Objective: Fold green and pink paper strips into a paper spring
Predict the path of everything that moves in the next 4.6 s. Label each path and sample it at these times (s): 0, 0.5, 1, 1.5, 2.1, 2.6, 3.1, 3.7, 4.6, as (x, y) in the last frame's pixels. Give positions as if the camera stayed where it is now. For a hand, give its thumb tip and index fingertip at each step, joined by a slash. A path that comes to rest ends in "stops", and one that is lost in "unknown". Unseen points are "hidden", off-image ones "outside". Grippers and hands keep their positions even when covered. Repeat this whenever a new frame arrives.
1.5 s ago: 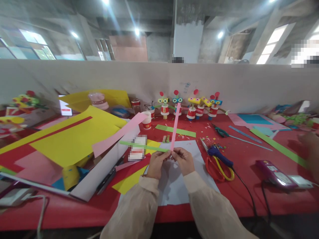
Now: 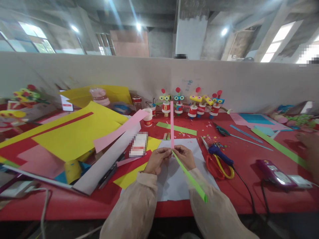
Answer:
green paper strip: (189, 176) (187, 185) (202, 158) (198, 139) (185, 131) (174, 124) (167, 122) (175, 122) (174, 125)
pink paper strip: (172, 125) (172, 125) (167, 124) (162, 128) (155, 139) (147, 143) (147, 144) (147, 144) (150, 144)
left hand: (172, 150)/(172, 152) (173, 151)/(172, 153) (171, 148)/(171, 150) (172, 149)/(172, 149) (173, 150)/(172, 149) (170, 148)/(169, 147) (171, 148)/(169, 146) (171, 148)/(170, 146) (170, 149)/(169, 151)
right hand: (172, 149)/(172, 150) (171, 150)/(172, 151) (170, 153)/(169, 148) (173, 149)/(172, 151) (174, 147)/(174, 153) (170, 152)/(171, 148) (171, 151)/(172, 147) (172, 149)/(172, 149) (170, 152)/(171, 157)

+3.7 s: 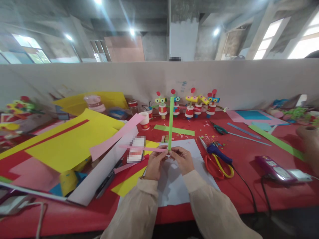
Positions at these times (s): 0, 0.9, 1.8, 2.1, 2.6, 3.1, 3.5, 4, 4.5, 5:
green paper strip: (171, 124) (170, 127) (173, 131) (170, 132) (173, 132) (172, 129) (175, 128) (174, 128) stops
pink paper strip: (144, 148) (146, 148) (138, 151) (138, 151) (138, 151) (137, 152) (145, 146) (139, 149) (140, 154) (140, 151)
left hand: (168, 151)/(167, 149) (168, 152)/(167, 154) (171, 151)/(169, 159) (166, 148)/(166, 155) (171, 151)/(168, 158) (170, 150)/(168, 157) (170, 152)/(170, 154) stops
right hand: (170, 152)/(170, 151) (168, 154)/(169, 160) (172, 150)/(174, 159) (174, 149)/(171, 158) (170, 151)/(173, 159) (172, 150)/(170, 151) (172, 150)/(171, 150) (171, 151)/(171, 151) stops

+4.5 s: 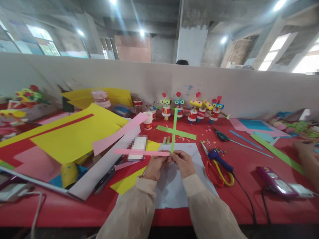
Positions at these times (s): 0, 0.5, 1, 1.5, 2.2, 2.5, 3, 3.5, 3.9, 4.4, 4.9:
green paper strip: (174, 131) (176, 130) (175, 131) (170, 130) (161, 132) (156, 135) (151, 142) (149, 140) (146, 143) (147, 146) (146, 148)
pink paper strip: (142, 153) (142, 150) (145, 155) (195, 168) (192, 142) (189, 139) (184, 139) (182, 131) (180, 136) (178, 133) (174, 131)

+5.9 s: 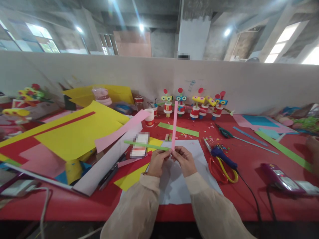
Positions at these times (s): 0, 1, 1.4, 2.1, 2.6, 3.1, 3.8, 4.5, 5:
green paper strip: (147, 145) (145, 147) (147, 145) (145, 145) (146, 143) (143, 146) (145, 147) (198, 164) (199, 142)
pink paper strip: (175, 126) (177, 126) (181, 126) (171, 124) (178, 126) (179, 126) (176, 129) (173, 127) (165, 126)
left hand: (173, 150)/(170, 157) (174, 150)/(173, 155) (176, 150)/(175, 156) (172, 148)/(171, 153) (173, 149)/(172, 150) (174, 151)/(173, 156) (175, 152)/(175, 152) (175, 151)/(174, 149) (174, 150)/(172, 149)

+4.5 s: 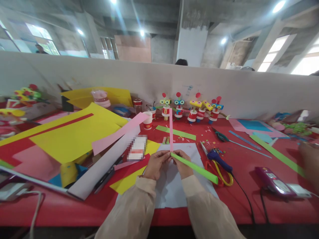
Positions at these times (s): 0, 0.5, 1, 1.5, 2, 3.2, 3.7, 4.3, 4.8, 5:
green paper strip: (194, 167) (195, 146) (190, 140) (185, 136) (184, 132) (181, 132) (174, 130) (181, 135) (174, 130) (174, 130)
pink paper strip: (171, 130) (163, 129) (160, 135) (155, 139) (150, 140) (147, 145) (146, 144) (150, 144) (147, 145) (146, 146)
right hand: (172, 153)/(172, 156) (173, 152)/(172, 157) (174, 152)/(173, 158) (178, 149)/(175, 156) (171, 154)/(171, 152) (172, 154)/(174, 160) (177, 150)/(175, 155) (174, 151)/(174, 155) (182, 147)/(179, 157) (173, 153)/(174, 150)

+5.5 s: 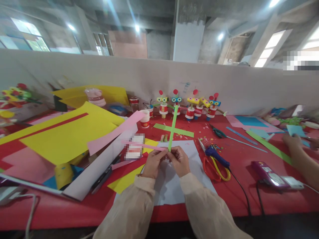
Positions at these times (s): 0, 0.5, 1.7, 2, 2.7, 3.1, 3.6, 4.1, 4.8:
green paper strip: (173, 128) (173, 129) (174, 126) (171, 128) (172, 128) (172, 128) (165, 128) (159, 130) (155, 133)
pink paper strip: (144, 146) (142, 148) (142, 149) (139, 149) (140, 149) (141, 153) (190, 162) (189, 145) (185, 139)

